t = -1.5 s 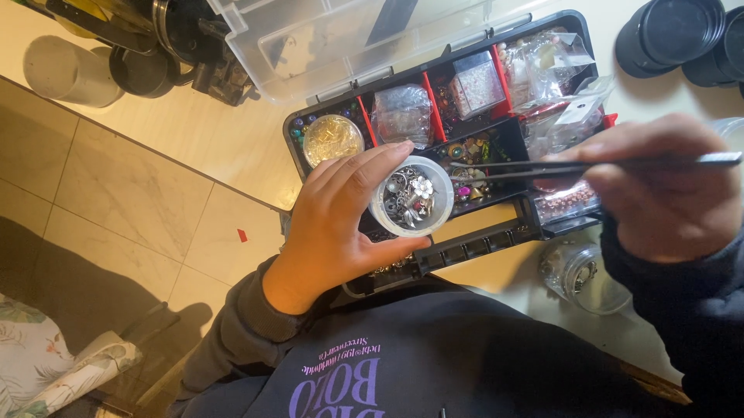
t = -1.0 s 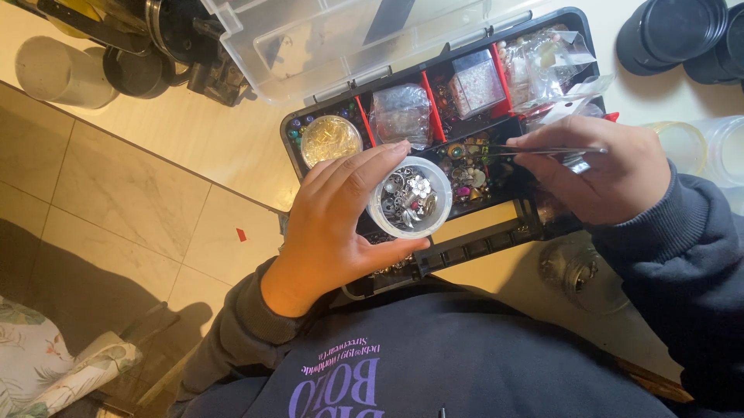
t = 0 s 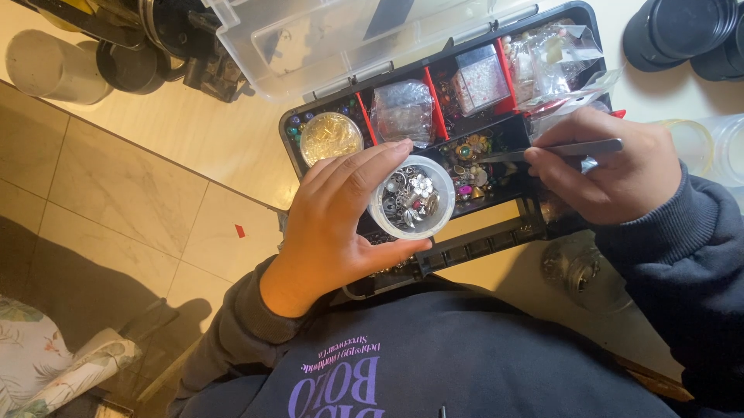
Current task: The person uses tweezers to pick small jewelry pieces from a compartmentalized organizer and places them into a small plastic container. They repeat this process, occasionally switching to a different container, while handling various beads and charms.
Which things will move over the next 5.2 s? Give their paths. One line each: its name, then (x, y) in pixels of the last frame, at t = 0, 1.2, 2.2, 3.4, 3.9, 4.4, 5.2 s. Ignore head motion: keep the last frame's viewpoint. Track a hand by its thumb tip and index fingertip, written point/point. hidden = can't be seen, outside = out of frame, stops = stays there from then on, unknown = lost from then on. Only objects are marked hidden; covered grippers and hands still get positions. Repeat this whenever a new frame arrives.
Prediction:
clear plastic jar of silver charms: (412, 197) (412, 197) (408, 196) (389, 180) (373, 162) (368, 160) (375, 167)
metal tweezers: (549, 152) (534, 208) (623, 261) (556, 203) (547, 185) (533, 192) (478, 189)
round gold charm: hidden (475, 168) (579, 279) hidden hidden hidden hidden
left hand: (430, 244)/(404, 152) (430, 241)/(406, 153) (425, 239)/(395, 148) (412, 218)/(372, 144) (404, 202)/(347, 121) (399, 196)/(339, 115) (406, 205)/(352, 121)
right hand: (529, 152)/(542, 152) (563, 243)/(543, 212) (611, 269)/(612, 267) (541, 210)/(545, 190) (541, 200)/(523, 176) (519, 199)/(505, 181) (474, 190)/(469, 185)

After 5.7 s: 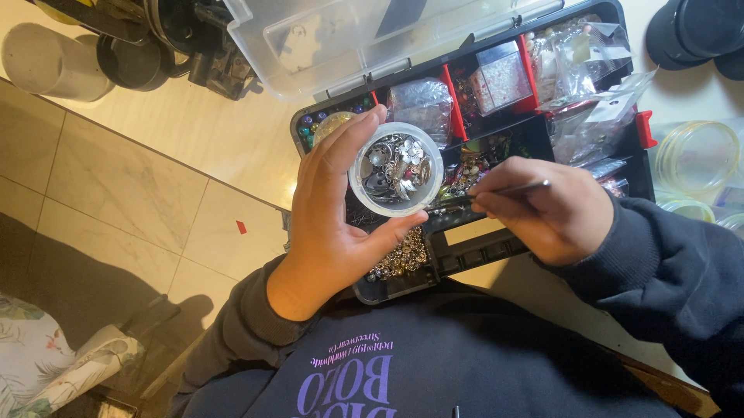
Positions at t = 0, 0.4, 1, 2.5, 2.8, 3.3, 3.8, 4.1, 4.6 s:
clear plastic jar of silver charms: (395, 170) (400, 171) (405, 179) (364, 163) (373, 166) stops
metal tweezers: (488, 195) (610, 194) (724, 276) (484, 224) (477, 210) (476, 202) (538, 134) (531, 149) (532, 175)
flat gold disc charm: hidden (495, 229) (595, 268) hidden hidden hidden hidden hidden hidden
left hand: (426, 210)/(375, 120) (426, 212)/(378, 120) (427, 221)/(384, 126) (396, 205)/(321, 118) (406, 209)/(336, 119) (409, 215)/(342, 120) (405, 216)/(339, 122) stops
right hand: (484, 199)/(481, 194) (630, 180)/(607, 184) (736, 265)/(715, 264) (496, 230)/(460, 210) (480, 216)/(454, 199) (472, 208)/(450, 190) (527, 139)/(514, 135) (522, 152)/(513, 143) (507, 182)/(507, 173)

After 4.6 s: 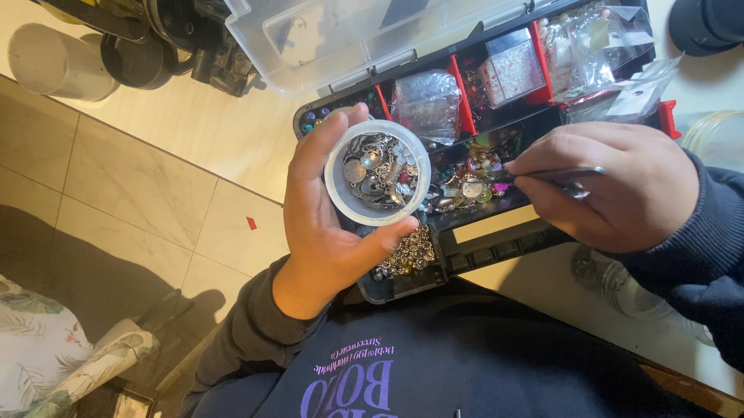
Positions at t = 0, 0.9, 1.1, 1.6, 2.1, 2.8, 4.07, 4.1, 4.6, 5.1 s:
clear plastic jar of silver charms: (378, 172) (382, 169) (385, 170) (388, 174) (388, 171) (390, 175) (406, 179) (405, 179) (401, 171) (354, 156)
metal tweezers: (546, 174) (525, 192) (558, 158) (608, 122) (546, 237) (496, 203) outside outside outside (660, 238)
left hand: (411, 222)/(340, 121) (413, 213)/(345, 117) (415, 214)/(350, 119) (419, 217)/(358, 124) (419, 213)/(357, 120) (421, 221)/(363, 125) (428, 225)/(379, 124) (426, 224)/(378, 124) (414, 221)/(365, 116) (389, 201)/(295, 118)
right hand: (520, 181)/(521, 172) (521, 199)/(508, 187) (555, 161)/(543, 156) (633, 113)/(622, 107) (549, 244)/(531, 226) (502, 209)/(479, 196) outside outside outside (685, 246)/(677, 229)

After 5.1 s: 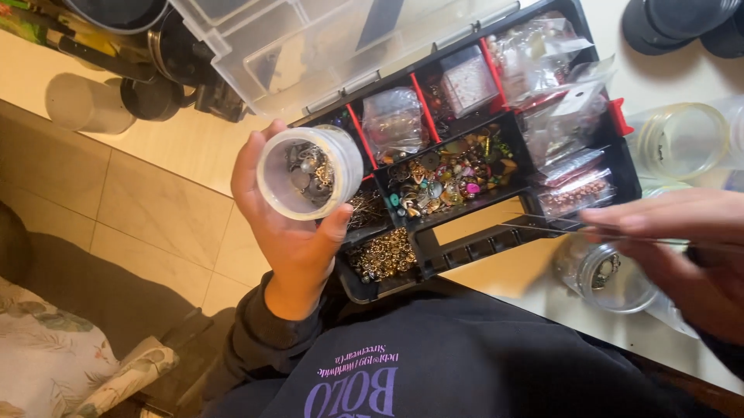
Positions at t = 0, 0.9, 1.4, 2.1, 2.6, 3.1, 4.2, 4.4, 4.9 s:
clear plastic jar of silver charms: (308, 172) (320, 174) (325, 174) (330, 173) (328, 173) (329, 174) (332, 175) (346, 179) (453, 223)
metal tweezers: (616, 235) (465, 182) (492, 183) (444, 209) (428, 218) (448, 194) (530, 126) (575, 128) outside
domed silver button charm: hidden hidden hidden hidden hidden hidden (450, 192) (490, 197) (671, 208)
left hand: (343, 209)/(255, 142) (355, 211)/(281, 135) (360, 211)/(287, 135) (365, 210)/(294, 133) (363, 210)/(293, 132) (363, 210)/(293, 133) (368, 211)/(297, 136) (381, 214)/(319, 143) (460, 261)/(452, 197)
right hand: (641, 241)/(630, 225) (444, 189)/(441, 178) (484, 193)/(475, 176) (452, 219)/(431, 203) (430, 225)/(416, 214) (433, 205)/(425, 190) (542, 116)/(534, 107) (594, 116)/(586, 96) outside

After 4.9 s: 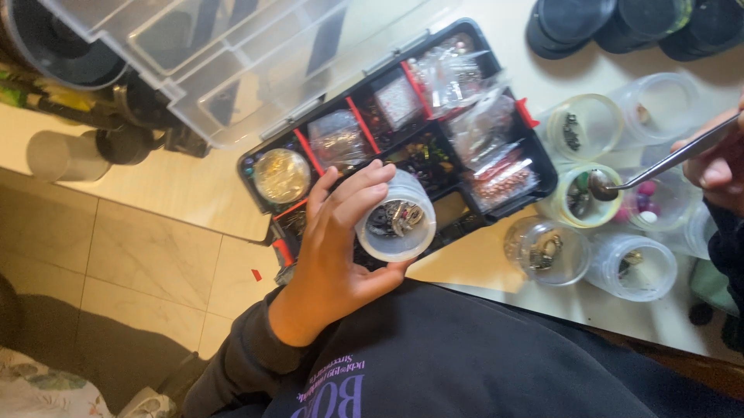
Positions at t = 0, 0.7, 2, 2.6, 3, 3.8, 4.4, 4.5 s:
clear plastic jar of silver charms: (395, 218) (441, 207) (270, 182) (283, 180) stops
metal tweezers: (680, 154) (717, 156) hidden hidden (446, 176) (452, 170) (439, 163) (438, 159)
domed silver button charm: (602, 186) (579, 197) hidden hidden hidden hidden hidden hidden
left hand: (411, 253)/(385, 194) (448, 246)/(438, 180) (299, 217)/(231, 158) (316, 211)/(249, 152) stops
right hand: (740, 99)/(693, 152) (708, 158)/(727, 140) (460, 165)/(451, 154) (449, 156)/(449, 145) (441, 186)/(437, 181) (439, 176)/(436, 164) (431, 170)/(433, 166) (429, 166)/(435, 168)

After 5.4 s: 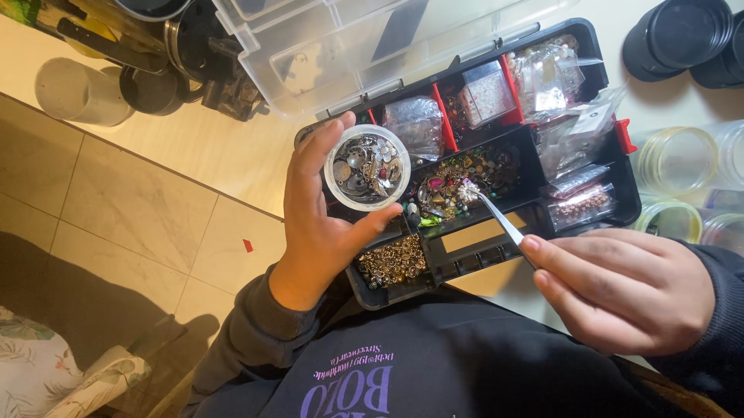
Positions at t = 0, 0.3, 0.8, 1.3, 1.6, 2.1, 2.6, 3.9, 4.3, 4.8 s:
clear plastic jar of silver charms: (367, 168) (382, 185) (440, 240) (419, 221) (384, 195) (389, 194) (392, 194) (392, 196) (396, 200) (389, 196)
metal tweezers: (520, 239) (524, 290) (552, 332) (547, 262) (573, 198) (519, 207) (496, 232) (539, 226) (536, 219) (523, 218)
rhinestone flower charm: (468, 192) (469, 236) (488, 274) hidden hidden hidden hidden hidden hidden hidden
square pink gem charm: (466, 183) (466, 183) (466, 183) (466, 183) (466, 183) (466, 183) (451, 192) (485, 183) hidden hidden
left hand: (397, 203)/(339, 126) (409, 215)/(362, 156) (463, 275)/(433, 208) (440, 264)/(405, 185) (409, 228)/(361, 161) (416, 228)/(370, 158) (418, 230)/(376, 160) (421, 233)/(376, 162) (421, 232)/(381, 174) (416, 230)/(369, 170)
right hand: (547, 292)/(545, 282) (558, 351)/(561, 348) (600, 389)/(587, 365) (591, 328)/(588, 314) (558, 208)/(556, 188) (518, 212)/(503, 201) (526, 282)/(540, 280) (577, 270)/(575, 256) (574, 268)/(568, 248) (553, 248)/(540, 227)

